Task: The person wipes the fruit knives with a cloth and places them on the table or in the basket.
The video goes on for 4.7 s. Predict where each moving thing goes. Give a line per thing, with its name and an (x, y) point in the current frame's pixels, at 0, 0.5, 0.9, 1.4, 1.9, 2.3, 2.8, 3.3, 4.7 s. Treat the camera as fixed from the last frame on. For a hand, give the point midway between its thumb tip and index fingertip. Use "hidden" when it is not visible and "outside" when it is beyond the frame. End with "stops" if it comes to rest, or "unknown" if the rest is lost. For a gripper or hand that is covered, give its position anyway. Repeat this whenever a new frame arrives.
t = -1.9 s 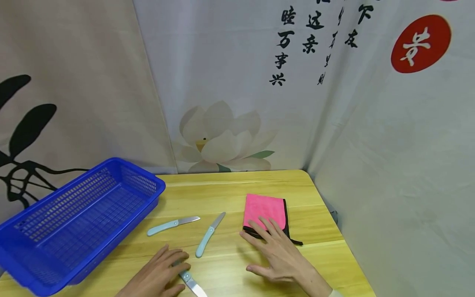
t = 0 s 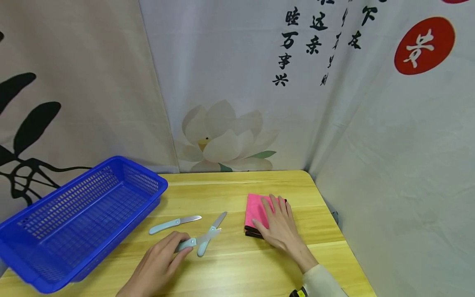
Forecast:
light blue fruit knife: (191, 243) (194, 236) (195, 235) (193, 233) (194, 229) (196, 222) (203, 220) (204, 223) (207, 221)
pink cloth with black trim: (266, 215) (266, 216) (265, 216) (261, 218) (258, 220) (253, 215) (227, 224) (223, 223) (244, 208)
left hand: (187, 244) (189, 239) (190, 239) (190, 236) (193, 230) (196, 224) (204, 221) (205, 224) (205, 226)
right hand: (254, 209) (250, 209) (249, 210) (247, 212) (247, 215) (244, 213) (218, 226) (212, 227) (236, 207)

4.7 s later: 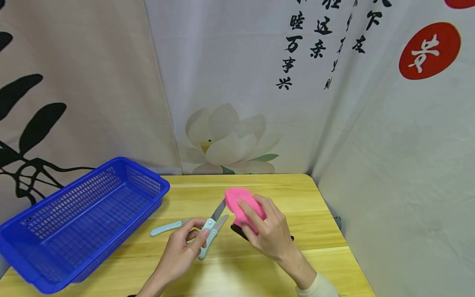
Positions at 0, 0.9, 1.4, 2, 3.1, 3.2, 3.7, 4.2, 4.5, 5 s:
pink cloth with black trim: (246, 211) (226, 226) (234, 219) (244, 207) (226, 228) (226, 227) (233, 220) (241, 212) (250, 202) (239, 216)
right hand: (238, 210) (215, 231) (222, 223) (235, 208) (214, 232) (214, 232) (221, 223) (232, 214) (242, 203) (230, 218)

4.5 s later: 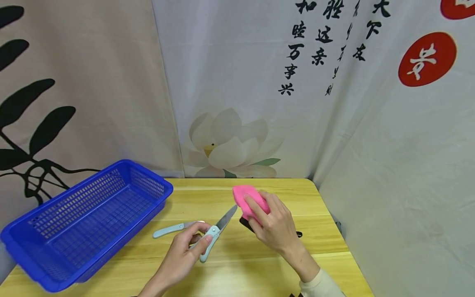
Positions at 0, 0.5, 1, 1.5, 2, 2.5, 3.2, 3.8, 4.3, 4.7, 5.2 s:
light blue fruit knife: (213, 231) (211, 225) (209, 227) (212, 228) (213, 229) (214, 231) (208, 227) (210, 228) (211, 229) (210, 227) (205, 219)
pink cloth with black trim: (252, 205) (241, 218) (229, 230) (235, 224) (242, 217) (258, 203) (229, 228) (234, 224) (244, 214) (260, 203) (258, 205)
left hand: (210, 234) (209, 229) (209, 230) (209, 231) (209, 232) (210, 234) (209, 229) (208, 231) (208, 233) (206, 231) (197, 222)
right hand: (244, 206) (232, 220) (217, 234) (223, 229) (234, 218) (249, 204) (218, 232) (222, 228) (236, 215) (250, 204) (249, 206)

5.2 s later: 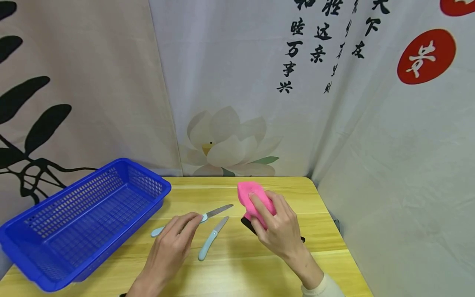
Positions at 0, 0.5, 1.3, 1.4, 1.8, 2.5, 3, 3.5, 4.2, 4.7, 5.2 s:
pink cloth with black trim: (257, 204) (229, 219) (238, 215) (241, 214) (255, 209) (221, 220) (221, 218) (235, 211) (246, 209) (223, 221) (229, 219)
right hand: (247, 205) (222, 222) (228, 217) (232, 215) (245, 210) (215, 224) (214, 221) (228, 212) (238, 210) (216, 223) (221, 221)

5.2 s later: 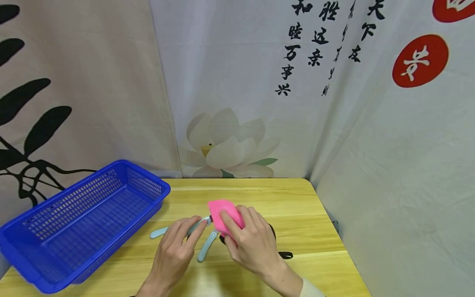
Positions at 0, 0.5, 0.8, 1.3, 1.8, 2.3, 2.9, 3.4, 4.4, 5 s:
light blue fruit knife: (203, 221) (203, 219) (201, 219) (179, 214) (131, 196) (105, 186) (112, 239) stops
pink cloth with black trim: (228, 219) (240, 213) (250, 209) (257, 211) (259, 213) (261, 213) (262, 213) (263, 214) (272, 219) (270, 223)
left hand: (193, 225) (193, 224) (188, 223) (169, 215) (120, 199) (92, 190) (96, 185) (129, 190) (211, 232) (213, 240)
right hand: (220, 222) (232, 214) (242, 211) (248, 212) (250, 213) (253, 214) (254, 213) (255, 214) (264, 218) (261, 222)

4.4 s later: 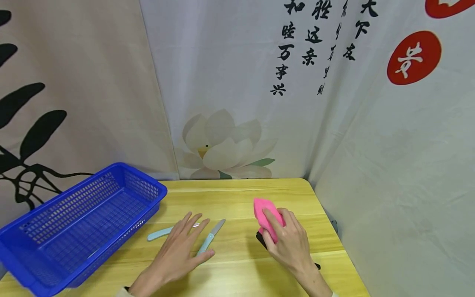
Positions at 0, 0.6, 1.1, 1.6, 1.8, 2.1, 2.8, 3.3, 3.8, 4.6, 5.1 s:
light blue fruit knife: (209, 239) (209, 239) (209, 238) (209, 241) (207, 237) (201, 230) (204, 226) (203, 228) (203, 227) (201, 225) (200, 228)
pink cloth with black trim: (269, 219) (266, 223) (264, 225) (263, 226) (263, 227) (258, 224) (225, 226) (223, 226) (236, 215) (240, 212) (218, 227)
left hand: (208, 234) (210, 242) (207, 240) (204, 241) (202, 238) (197, 230) (201, 225) stops
right hand: (261, 219) (258, 223) (255, 225) (254, 225) (254, 225) (249, 224) (219, 229) (217, 229) (228, 217) (233, 214) (213, 231)

